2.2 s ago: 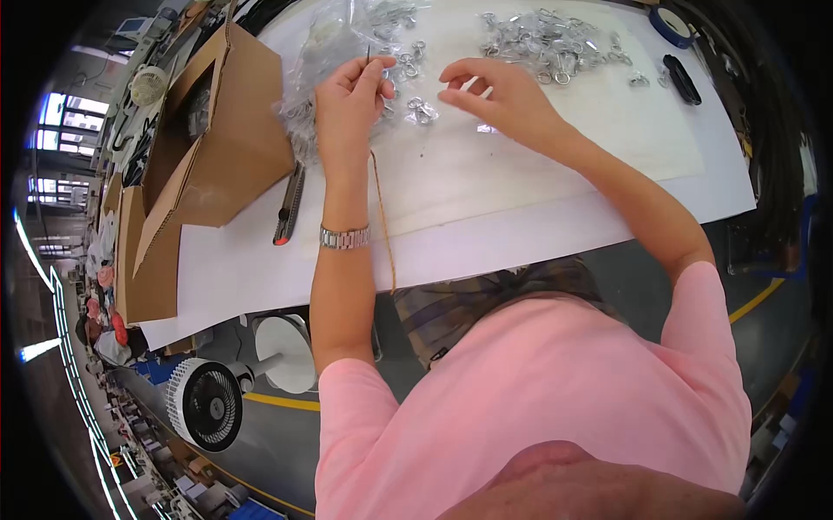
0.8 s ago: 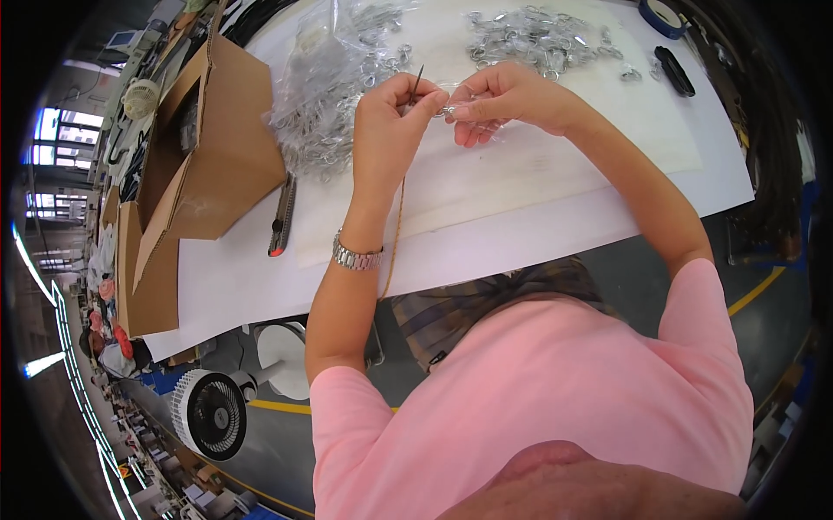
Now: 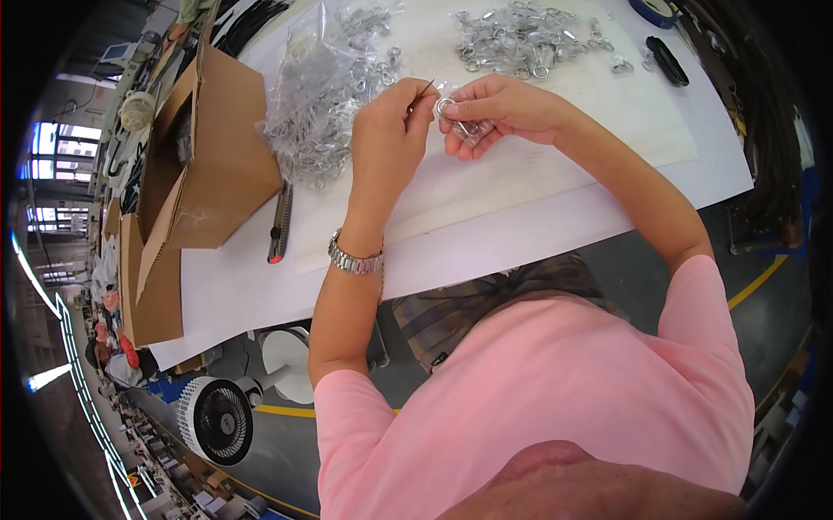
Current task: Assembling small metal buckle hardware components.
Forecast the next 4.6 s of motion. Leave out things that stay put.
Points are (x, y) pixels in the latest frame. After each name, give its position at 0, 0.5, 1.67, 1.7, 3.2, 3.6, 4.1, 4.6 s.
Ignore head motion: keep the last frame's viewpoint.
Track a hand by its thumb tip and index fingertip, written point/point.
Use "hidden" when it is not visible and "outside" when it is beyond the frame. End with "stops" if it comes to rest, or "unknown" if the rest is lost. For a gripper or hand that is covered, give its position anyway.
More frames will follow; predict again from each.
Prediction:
yellow-handled awl with cord: (409, 109) (426, 132) (394, 126) (395, 126) (407, 133) (411, 126) (378, 134) (421, 139)
metal swivel snap hook: (456, 118) (439, 97) (431, 99) (432, 99) (449, 107) (451, 118) (443, 112) (445, 108)
small clear plastic bag: (458, 114) (460, 107) (460, 91) (460, 91) (436, 91) (438, 113) (415, 106) (439, 105)
left hand: (437, 96)/(432, 102) (451, 98)/(460, 109) (427, 94)/(431, 93) (426, 93)/(429, 93) (423, 93)/(442, 102) (443, 104)/(436, 109) (388, 96)/(402, 91) (442, 117)/(463, 106)
right hand: (445, 108)/(446, 128) (451, 73)/(423, 87) (468, 64)/(445, 80) (468, 64)/(445, 79) (456, 94)/(448, 116) (454, 130)/(450, 133) (453, 111)/(458, 123) (453, 109)/(469, 130)

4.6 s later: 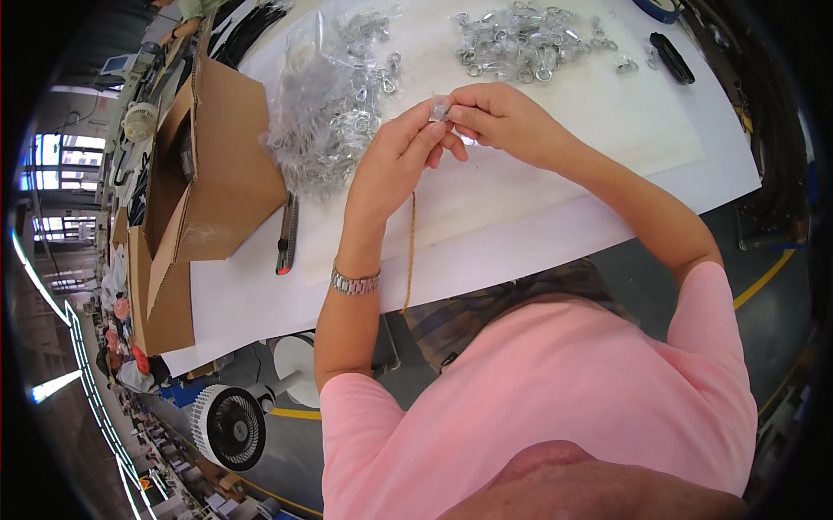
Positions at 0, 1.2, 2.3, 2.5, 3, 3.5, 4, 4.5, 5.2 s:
yellow-handled awl with cord: (422, 146) (379, 118) (381, 144) (383, 129) (415, 145) (416, 144) (410, 143) (388, 136) (386, 137)
metal swivel snap hook: hidden hidden (430, 91) (441, 90) (449, 116) (440, 113) (440, 109) (422, 104) (427, 98)
small clear plastic bag: hidden hidden (427, 93) (427, 94) (474, 124) (457, 76) (449, 95) (456, 84) (453, 90)
left hand: (443, 123)/(464, 110) (382, 93)/(399, 92) (385, 93)/(409, 105) (406, 87)/(410, 93) (447, 112)/(455, 119) (448, 115)/(455, 119) (447, 114)/(447, 117) (414, 99)/(422, 96) (412, 98)/(420, 94)
right hand: (453, 113)/(470, 134) (413, 65)/(407, 61) (441, 90)/(459, 106) (452, 86)/(473, 105) (455, 95)/(472, 103) (463, 58)/(458, 72) (461, 77)/(444, 88) (470, 63)/(453, 80) (469, 68)/(448, 78)

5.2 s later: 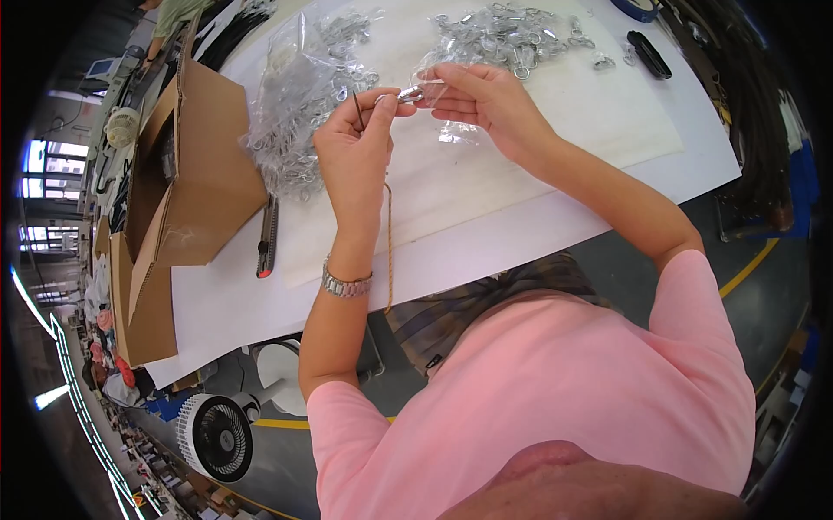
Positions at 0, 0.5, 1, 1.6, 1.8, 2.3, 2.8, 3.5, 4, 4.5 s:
yellow-handled awl with cord: (364, 135) (388, 135) (373, 136) (382, 134) (343, 137) (403, 144) (394, 128) (337, 117) (368, 119) (362, 120)
metal swivel snap hook: (405, 96) (415, 95) (417, 123) (422, 126) (413, 117) (426, 113) (420, 106) hidden hidden hidden
small clear plastic bag: (431, 88) (424, 81) (408, 89) (401, 110) (384, 104) (417, 113) (414, 102) hidden hidden hidden
metal swivel snap hook: hidden hidden hidden hidden hidden hidden hidden hidden (406, 120) (418, 103)
left hand: (391, 96)/(399, 93) (416, 98)/(411, 84) (393, 93)/(408, 104) (409, 111)/(414, 108) (350, 99)/(364, 90) (411, 131)/(431, 112) (409, 110)/(416, 94) (338, 92)/(355, 88) (396, 105)/(397, 106) (383, 96)/(386, 96)
right hand: (447, 65)/(426, 76) (436, 85)/(416, 94) (422, 111)/(413, 133) (422, 132)/(433, 138) (422, 119)/(425, 132) (432, 118)/(449, 134) (432, 119)/(438, 134) (394, 95)/(390, 85) (414, 107)/(409, 120) (411, 110)/(419, 118)

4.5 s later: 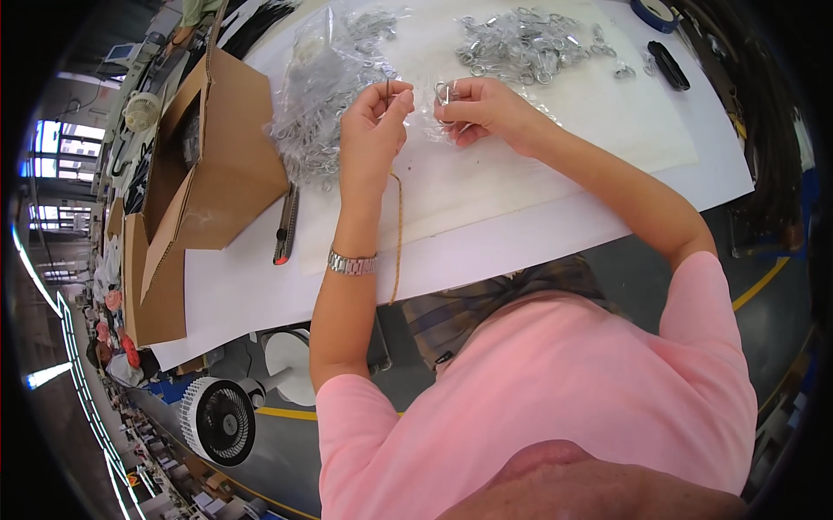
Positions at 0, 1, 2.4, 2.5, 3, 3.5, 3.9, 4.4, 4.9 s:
yellow-handled awl with cord: (388, 114) (404, 138) (403, 125) (412, 126) (419, 134) (402, 124) (406, 122) (412, 118) (424, 121)
metal swivel snap hook: (444, 101) (436, 103) (435, 93) (440, 92) (441, 95) (444, 120) (435, 112) (444, 102) (440, 101)
small clear plastic bag: (439, 110) (447, 90) (448, 83) (448, 83) (435, 76) (423, 104) (418, 103) (422, 104) (434, 100)
left hand: (410, 92)/(412, 93) (426, 101)/(437, 113) (427, 96)/(425, 85) (435, 99)/(428, 85) (437, 97)/(448, 86) (432, 107)/(431, 105) (429, 106)/(436, 102) (423, 115)/(443, 101) (435, 115)/(451, 108)
right hand: (436, 107)/(444, 116) (446, 74)/(450, 83) (463, 72)/(442, 85) (464, 73)/(440, 86) (446, 86)/(430, 100) (443, 110)/(433, 125) (443, 119)/(449, 125) (446, 105)/(455, 125) (450, 107)/(454, 122)

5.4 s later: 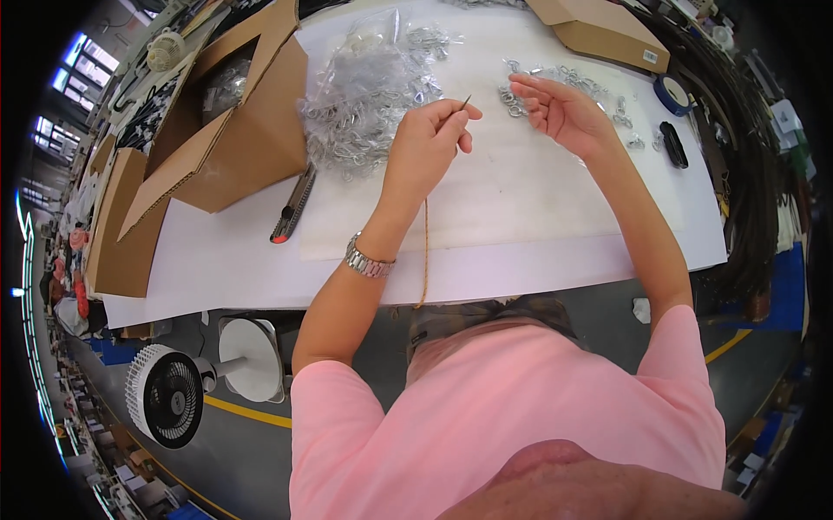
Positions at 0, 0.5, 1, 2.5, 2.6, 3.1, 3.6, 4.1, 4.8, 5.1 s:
yellow-handled awl with cord: (453, 120) (457, 113) (429, 107) (398, 112) (401, 114) (429, 134) (450, 120) (457, 151) (449, 148) (444, 144)
metal swivel snap hook: hidden hidden hidden (454, 107) (453, 109) (464, 149) (488, 137) (486, 121) (488, 131) (482, 118)
small clear plastic bag: hidden hidden hidden (451, 106) (450, 108) (458, 142) (482, 124) (490, 115) (500, 122) (493, 117)
left hand: (467, 114)/(479, 117) (474, 106)/(490, 112) (444, 89)/(459, 92) (416, 83)/(420, 83) (419, 84)/(424, 86) (452, 130)/(442, 148) (475, 110)/(473, 113) (494, 128)/(496, 133) (483, 133)/(486, 130) (474, 121)/(481, 124)
right hand: (544, 70)/(522, 72) (417, 47)/(418, 36) (418, 121)/(421, 100) (447, 84)/(440, 93) (446, 89)/(439, 98) (465, 136)/(457, 147) (481, 130)/(470, 145) (497, 101)/(468, 109) (513, 104)/(490, 112) (514, 103)/(491, 111)

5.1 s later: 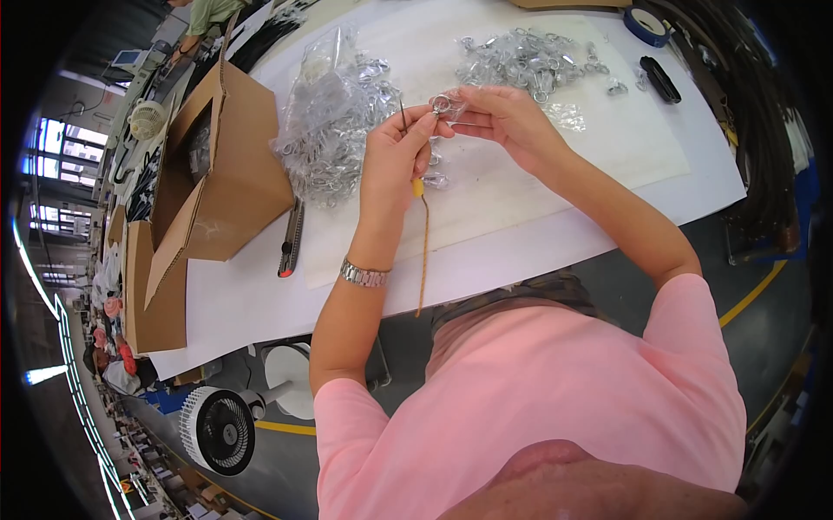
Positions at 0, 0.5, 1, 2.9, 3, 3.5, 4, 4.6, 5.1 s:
yellow-handled awl with cord: (410, 146) (402, 146) (406, 138) (407, 148) (418, 156) (420, 143) (373, 126) (407, 145) (401, 144)
metal swivel snap hook: (440, 109) (427, 116) (434, 108) (436, 131) (441, 133) (441, 123) hidden hidden hidden
small clear plastic bag: (452, 104) (457, 99) (449, 103) (414, 126) (433, 131) (440, 118) hidden hidden hidden
left hand: (432, 115)/(442, 115) (428, 114)/(430, 114) (429, 109)/(433, 115) (408, 123)/(421, 116) (428, 138)/(446, 126) (434, 132)/(447, 119) (380, 107)/(396, 107) (437, 132)/(439, 144) (430, 126)/(432, 146)
right hand: (468, 84)/(450, 98) (474, 78)/(453, 92) (465, 88)/(445, 95) (445, 134)/(456, 154) (448, 131)/(459, 149) (448, 129)/(447, 152) (438, 170)/(442, 152) (449, 125)/(459, 140) (447, 139)/(450, 133)

